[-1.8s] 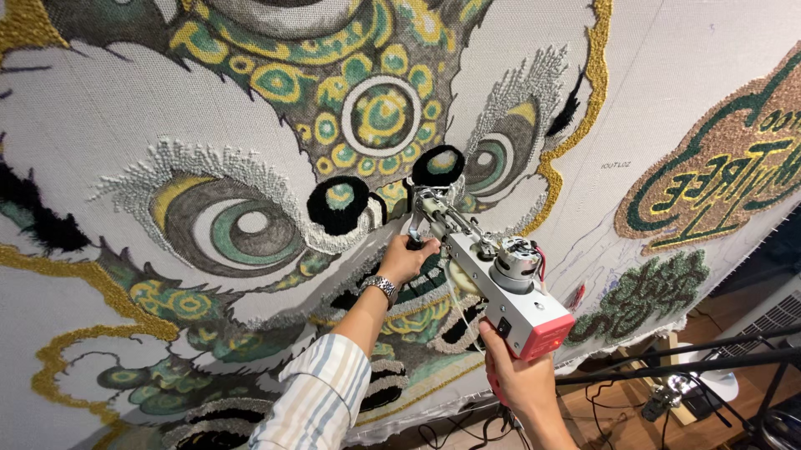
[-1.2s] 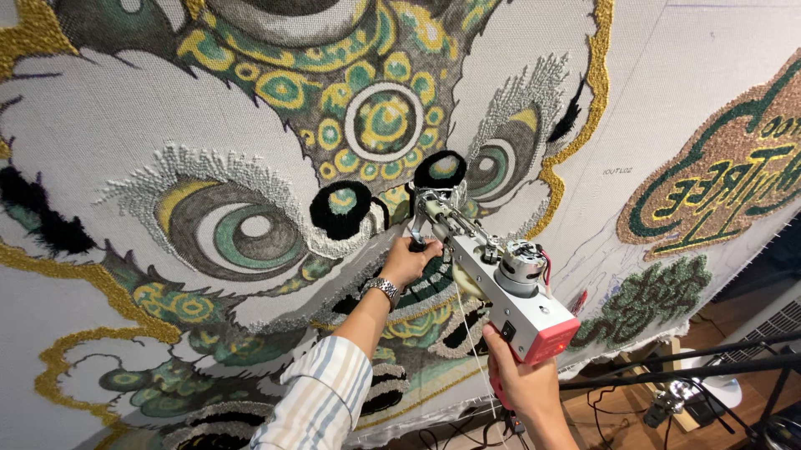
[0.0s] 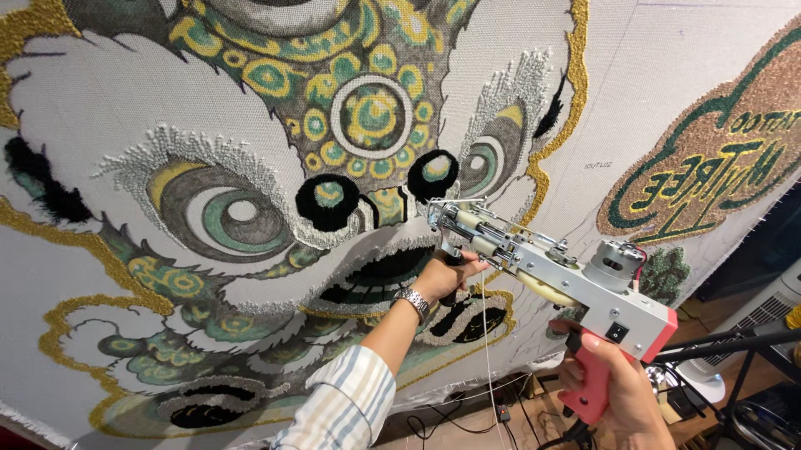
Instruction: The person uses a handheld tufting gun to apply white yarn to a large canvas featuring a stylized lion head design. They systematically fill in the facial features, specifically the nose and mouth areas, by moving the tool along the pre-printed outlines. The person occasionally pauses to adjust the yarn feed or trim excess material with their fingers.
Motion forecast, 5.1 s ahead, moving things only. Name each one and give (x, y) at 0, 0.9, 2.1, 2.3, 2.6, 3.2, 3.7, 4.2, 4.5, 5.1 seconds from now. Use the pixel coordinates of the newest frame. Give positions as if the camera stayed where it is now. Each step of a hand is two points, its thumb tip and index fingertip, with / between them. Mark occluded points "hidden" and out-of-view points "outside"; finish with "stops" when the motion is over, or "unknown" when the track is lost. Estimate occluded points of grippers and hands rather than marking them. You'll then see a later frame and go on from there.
silver and pink tufting gun: (566, 284) (545, 292) (489, 283) (483, 284) (487, 283) (487, 278) (490, 278) (493, 280) (500, 283) (573, 291)
left hand: (484, 266)/(480, 266) (468, 282)/(462, 285) (426, 270)/(409, 279) (405, 253)/(389, 250) (401, 248)/(389, 250) (402, 241)/(385, 240) (402, 237)/(391, 237) (405, 235)/(397, 239) (419, 243)/(403, 255) (481, 269)/(484, 271)
right hand: (589, 336)/(561, 322) (559, 337)/(532, 333) (480, 324)/(492, 309) (470, 330)/(476, 336) (472, 325)/(475, 333) (471, 321)/(473, 333) (471, 319)/(471, 332) (473, 323)/(479, 322) (479, 327)/(483, 334) (589, 345)/(560, 330)

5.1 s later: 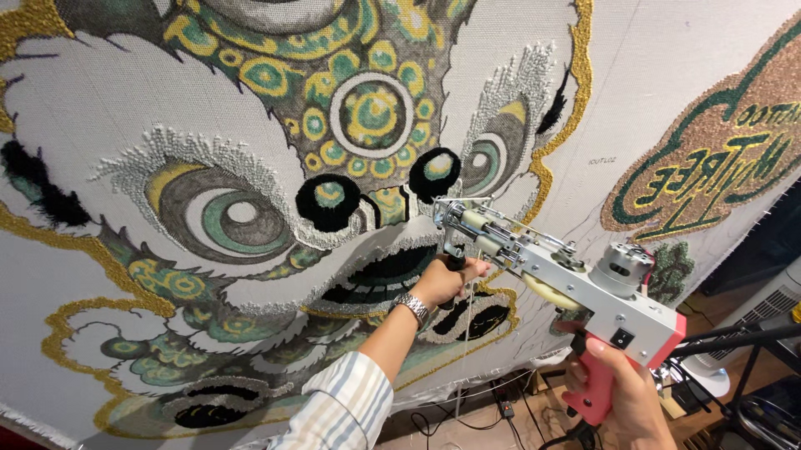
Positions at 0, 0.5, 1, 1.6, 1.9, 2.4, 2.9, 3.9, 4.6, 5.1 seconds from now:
silver and pink tufting gun: (576, 289) (559, 294) (548, 293) (532, 282) (510, 277) (495, 278) (495, 278) (511, 281) (583, 290) (556, 287)
left hand: (483, 266)/(485, 269) (471, 277)/(472, 281) (464, 282)/(464, 286) (459, 274)/(458, 277) (442, 257)/(434, 268) (432, 244)/(431, 247) (433, 242)/(433, 252) (447, 249)/(443, 249) (491, 267)/(493, 270) (475, 276)/(470, 285)
right hand: (592, 344)/(562, 328) (572, 346)/(544, 335) (563, 342)/(537, 336) (539, 328)/(531, 324) (499, 324)/(498, 315) (480, 322)/(484, 337) (478, 324)/(481, 324) (493, 326)/(500, 327) (608, 344)/(576, 327) (572, 338)/(546, 332)

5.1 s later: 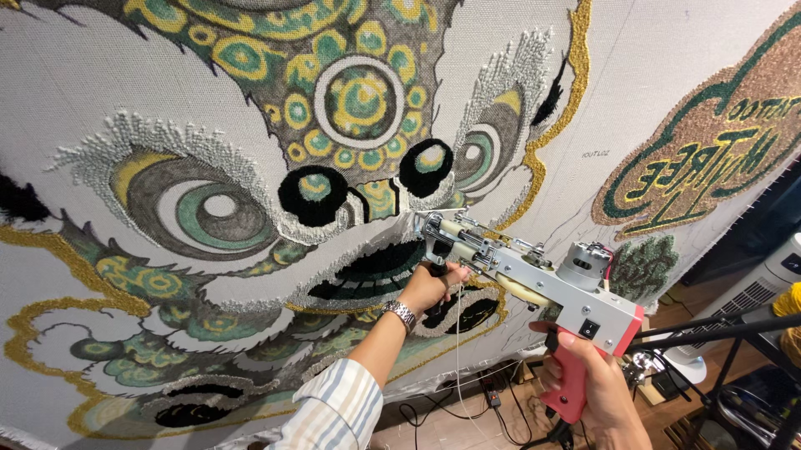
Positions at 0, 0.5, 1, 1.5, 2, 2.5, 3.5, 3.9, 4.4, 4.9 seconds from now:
silver and pink tufting gun: (548, 283) (534, 274) (492, 275) (490, 279) (498, 283) (570, 290) (580, 298) (575, 297) (568, 298) (560, 301)
left hand: (465, 270)/(460, 279) (460, 262)/(448, 271) (424, 243)/(423, 248) (424, 241)/(424, 245) (431, 246)/(422, 254) (478, 262)/(478, 277) (405, 207)/(403, 202) (408, 219)/(398, 209) (418, 238)/(410, 236) (404, 198)/(388, 166)
right hand: (565, 336)/(538, 328) (543, 325)/(524, 319) (474, 321)/(478, 331) (473, 323)/(477, 331) (482, 329)/(485, 336) (586, 348)/(561, 332) (599, 360)/(564, 342) (593, 357)/(560, 342) (586, 356)/(568, 338) (577, 358)/(556, 344)

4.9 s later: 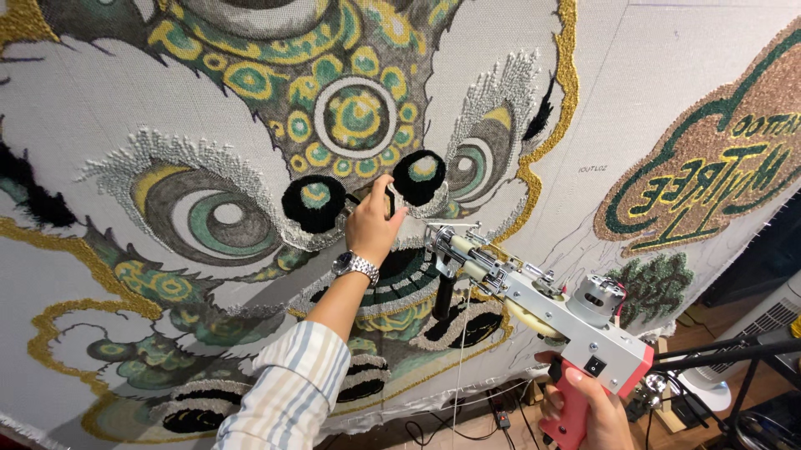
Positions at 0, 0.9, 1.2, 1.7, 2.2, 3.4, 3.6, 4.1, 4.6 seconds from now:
silver and pink tufting gun: (554, 312) (560, 294) (562, 285) (556, 280) (548, 273) (485, 274) (488, 277) (489, 278) (480, 283)
left hand: (405, 210)/(389, 179) (461, 291)/(447, 256) (464, 281)/(469, 284) (460, 281)/(463, 287) (454, 280)/(458, 286) (416, 245)/(406, 252) (417, 244)/(405, 251) (420, 240)/(406, 247) (407, 240)/(430, 240)
right hand: (569, 370)/(551, 356) (593, 358)/(548, 349) (605, 338)/(568, 338) (590, 332)/(577, 343) (573, 327)/(537, 325) (463, 319)/(467, 335) (466, 321)/(470, 332) (467, 324)/(470, 325) (485, 341)/(495, 307)

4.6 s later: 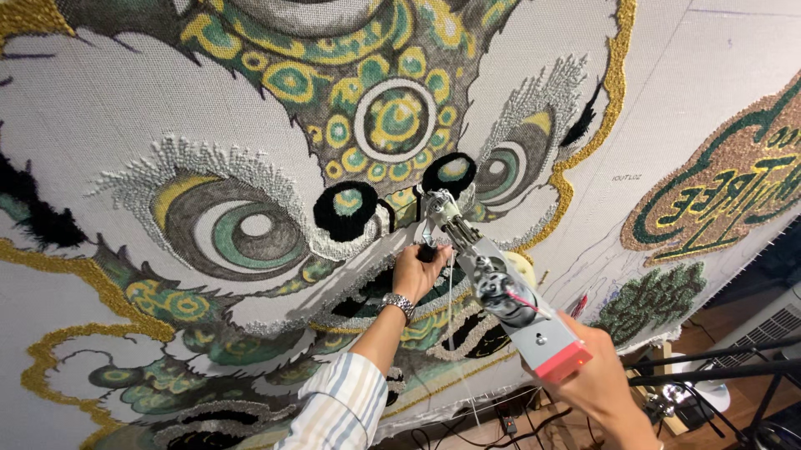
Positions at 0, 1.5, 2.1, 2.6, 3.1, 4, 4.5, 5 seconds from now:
silver and pink tufting gun: (507, 294) (514, 288) (609, 279) (606, 282) (587, 279) (519, 262) (508, 258) (511, 262)
left hand: (423, 247)/(447, 247) (420, 236)/(436, 242) (505, 273)/(509, 278) (491, 282)/(499, 283) (471, 291)/(478, 293) (449, 242)/(436, 260) (439, 234)/(423, 245) (437, 234)/(425, 245)
right hand: (525, 358)/(532, 322) (531, 343)/(534, 310) (642, 346)/(616, 321) (639, 348)/(610, 328) (617, 341)/(592, 328) (533, 322)/(546, 285) (528, 320)/(544, 313) (527, 324)/(540, 314)

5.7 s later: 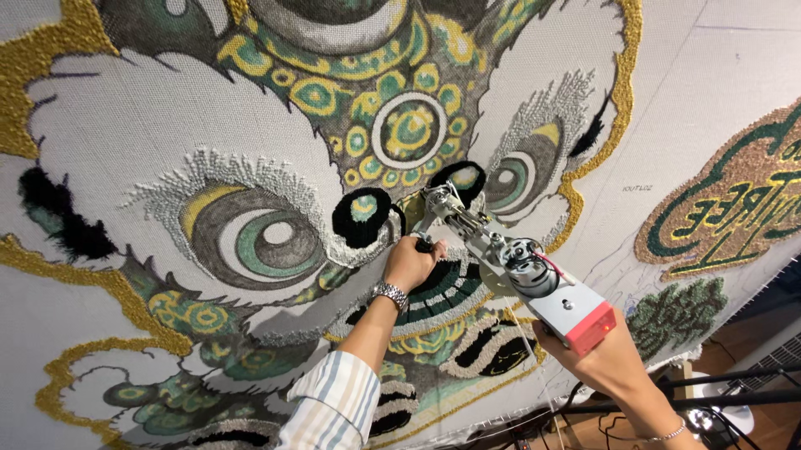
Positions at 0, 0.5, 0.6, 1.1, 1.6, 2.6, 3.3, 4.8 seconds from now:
silver and pink tufting gun: (527, 274) (534, 273) (534, 273) (550, 272) (616, 272) (439, 343) (434, 349) (434, 357)
left hand: (445, 240)/(438, 253) (446, 243)/(439, 253) (446, 242)/(439, 252) (463, 248)/(447, 253) (504, 273)/(511, 272) (368, 351)/(367, 359) (372, 348)/(370, 372) (373, 349)/(374, 364)
right hand: (535, 330)/(537, 308) (536, 328)/(542, 312) (534, 326)/(543, 317) (547, 331)/(543, 323) (662, 328)/(621, 318) (439, 238)/(440, 220) (440, 231)/(444, 228) (447, 260)/(450, 233)

